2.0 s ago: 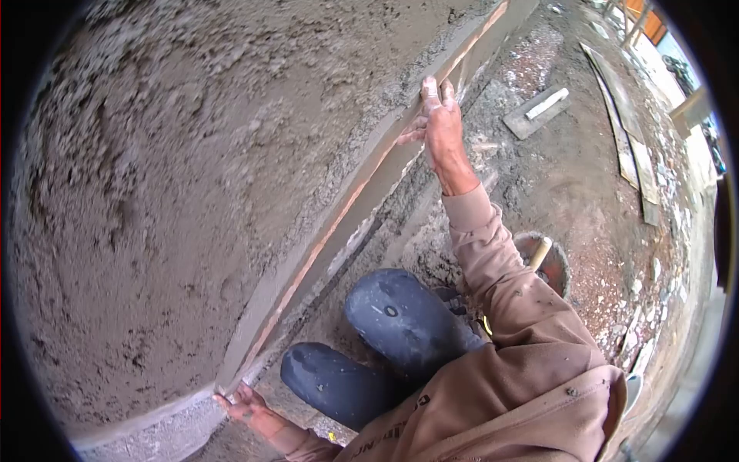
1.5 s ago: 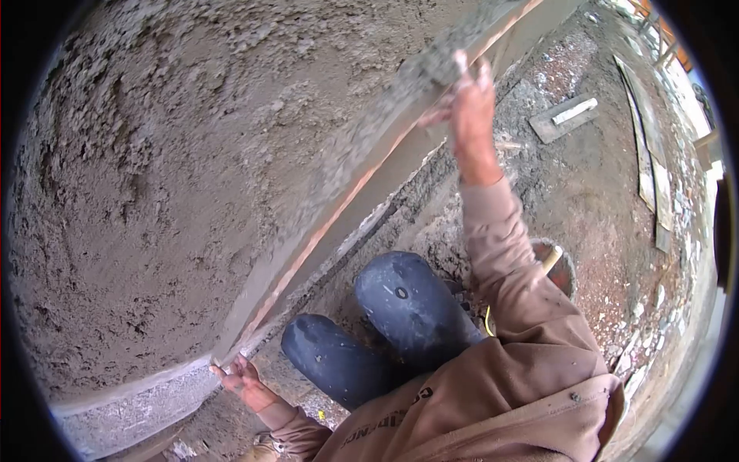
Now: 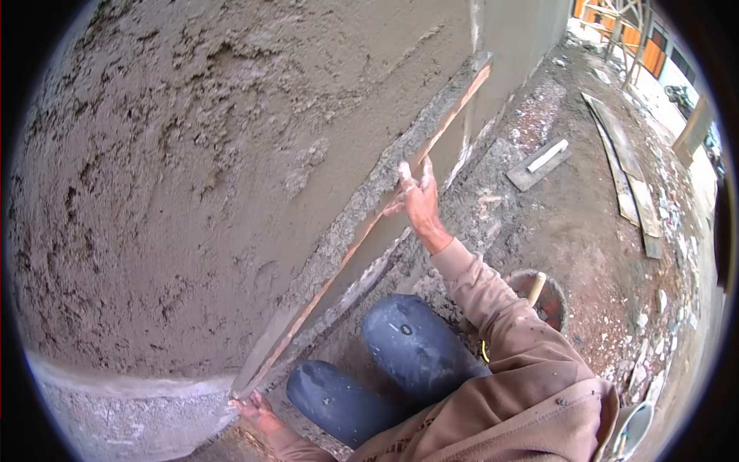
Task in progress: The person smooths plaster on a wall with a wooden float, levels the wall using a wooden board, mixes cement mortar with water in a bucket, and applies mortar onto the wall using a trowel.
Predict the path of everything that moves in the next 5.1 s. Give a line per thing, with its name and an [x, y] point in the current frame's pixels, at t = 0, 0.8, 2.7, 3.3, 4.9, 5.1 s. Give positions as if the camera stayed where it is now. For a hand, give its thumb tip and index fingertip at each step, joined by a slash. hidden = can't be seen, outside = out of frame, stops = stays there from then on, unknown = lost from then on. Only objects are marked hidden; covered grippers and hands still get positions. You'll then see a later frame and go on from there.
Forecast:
long wooden board: [360, 228] [344, 194] hidden [367, 266] hidden hidden
right hand: [402, 162]/[427, 154] [406, 97]/[434, 97] unknown

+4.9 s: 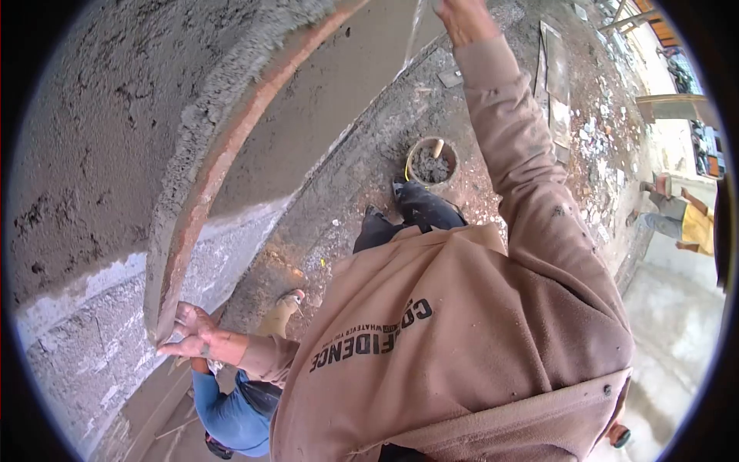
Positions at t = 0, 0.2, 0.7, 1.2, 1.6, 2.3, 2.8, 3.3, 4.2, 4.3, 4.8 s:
long wooden board: hidden [270, 184] [335, 114] [374, 111] [431, 46] outside outside outside stops

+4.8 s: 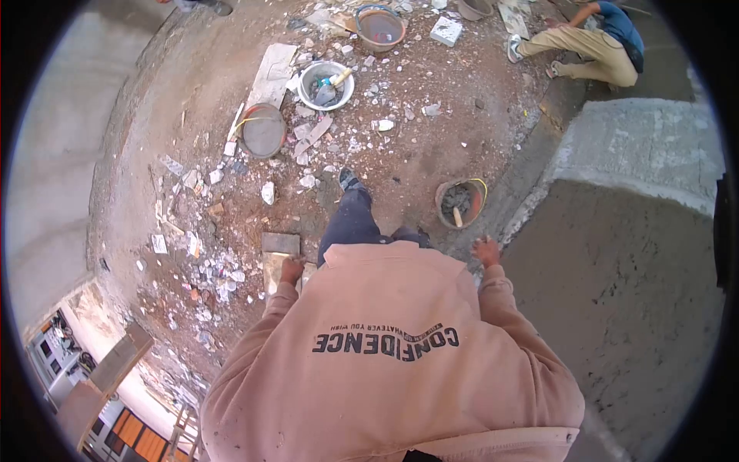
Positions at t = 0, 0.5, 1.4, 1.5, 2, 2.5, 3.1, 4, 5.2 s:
small red and clear plastic cup: [382, 33] [382, 33] [380, 35] [380, 29] [427, 37] [476, 204] [483, 243] [474, 245] [372, 24]
left hand: [305, 256]/[302, 254] [268, 186]/[266, 188] [350, 109]/[350, 124] [345, 109]/[345, 123] [281, 123]/[277, 126] [298, 132]/[295, 132] [303, 203]/[300, 201] [300, 172]/[298, 170] [390, 204]/[387, 200]
right hand: [478, 239]/[477, 238] [441, 100]/[444, 100] [385, 29]/[383, 31] [387, 25]/[386, 26] [436, 43]/[441, 44] [484, 205]/[492, 204] [492, 239]/[501, 241] [489, 235]/[495, 240] [462, 226]/[464, 223]

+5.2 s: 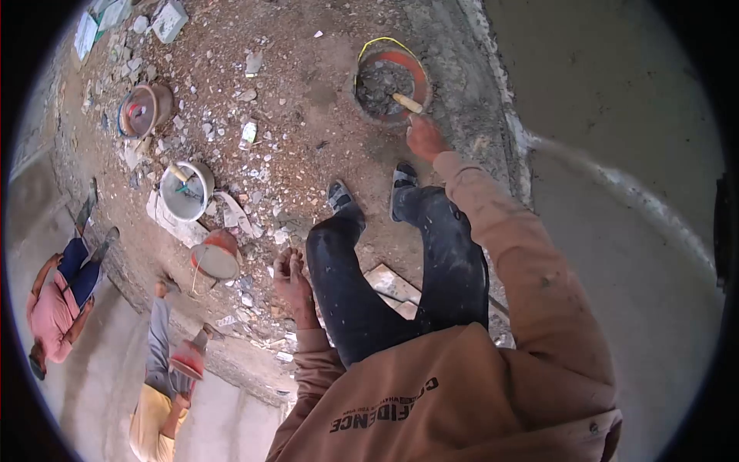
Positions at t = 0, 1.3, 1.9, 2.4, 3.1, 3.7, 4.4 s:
orange mortar bucket with yellow handle: [391, 87] [406, 98] [397, 102] [395, 104] [398, 106] [393, 107] [402, 107]
trowel with wooden handle: [403, 100] [417, 108] [411, 132] [405, 127] [421, 99] [395, 124] [413, 126]
left hand: [293, 255]/[290, 248] [389, 116]/[381, 91] [378, 110]/[371, 92] [378, 116]/[370, 96] [380, 117]/[373, 99] [373, 119]/[366, 102] [384, 115]/[378, 96]
right hand: [407, 130]/[406, 119] [417, 113]/[422, 115] [412, 134]/[418, 138] [407, 130]/[415, 127] [421, 108]/[429, 107] [396, 119]/[392, 128] [412, 128]/[421, 123]

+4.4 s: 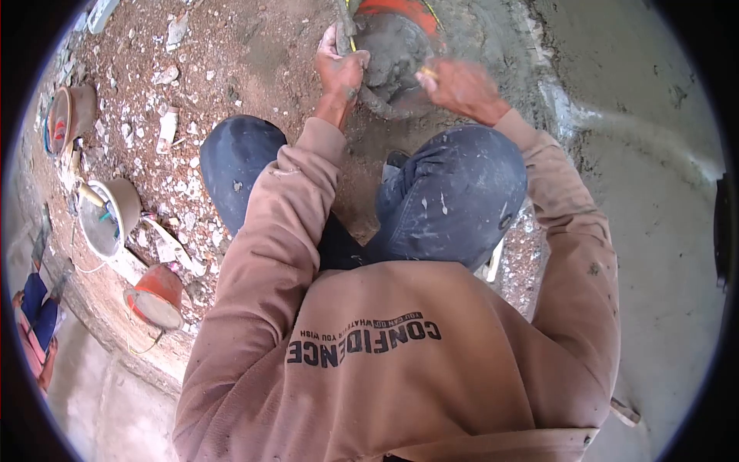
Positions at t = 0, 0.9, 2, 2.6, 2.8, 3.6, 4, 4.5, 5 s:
orange mortar bucket with yellow handle: [395, 55] [388, 53] [384, 50] [379, 49] [381, 44] [285, 26] [282, 32] [280, 32] [273, 35]
trowel with wooden handle: [423, 73] [409, 87] [391, 88] [415, 69] [412, 60] [333, 18] [341, 14] [311, 42] [304, 52]
left hand: [366, 54]/[352, 23] [363, 57]/[346, 29] [355, 55]/[337, 27] [348, 58]/[327, 26] [343, 53]/[325, 21] [245, 51]/[219, 33] [246, 54]/[223, 36] [245, 61]/[215, 47] [250, 57]/[223, 44]
right hand: [423, 75]/[436, 72] [408, 89]/[426, 85] [386, 76]/[401, 96] [415, 76]/[427, 75] [411, 58]/[423, 63] [335, 28]/[348, 25] [342, 29]/[351, 19] [316, 50]/[326, 41] [300, 51]/[315, 44]

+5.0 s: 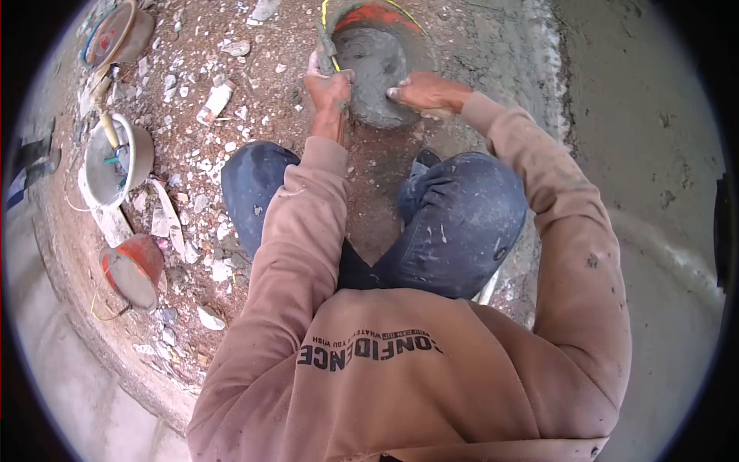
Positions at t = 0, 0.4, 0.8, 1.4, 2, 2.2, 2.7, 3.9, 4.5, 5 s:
orange mortar bucket with yellow handle: [379, 64] [376, 59] [377, 61] [388, 43] [408, 35] [411, 32] [408, 33] [418, 37] [413, 37] [412, 38]
trowel with wooden handle: [395, 91] [402, 85] [414, 68] [447, 30] [425, 37] [447, 6] [430, 5] [443, 20] [444, 63] [440, 56]
left hand: [351, 73]/[331, 47] [341, 71]/[320, 48] [335, 67]/[313, 50] [338, 38]/[329, 19] [369, 38]/[360, 18] [370, 25]/[365, 6] [368, 28]/[360, 9] [383, 25]/[373, 3] [382, 26]/[368, 7] [376, 31]/[357, 11]
right hand: [396, 90]/[404, 88] [404, 83]/[415, 76] [416, 69]/[416, 54] [457, 37]/[448, 41] [431, 50]/[440, 49] [447, 23]/[451, 18] [432, 15]/[442, 15] [450, 36]/[460, 32] [445, 61]/[454, 57] [452, 66]/[460, 65]

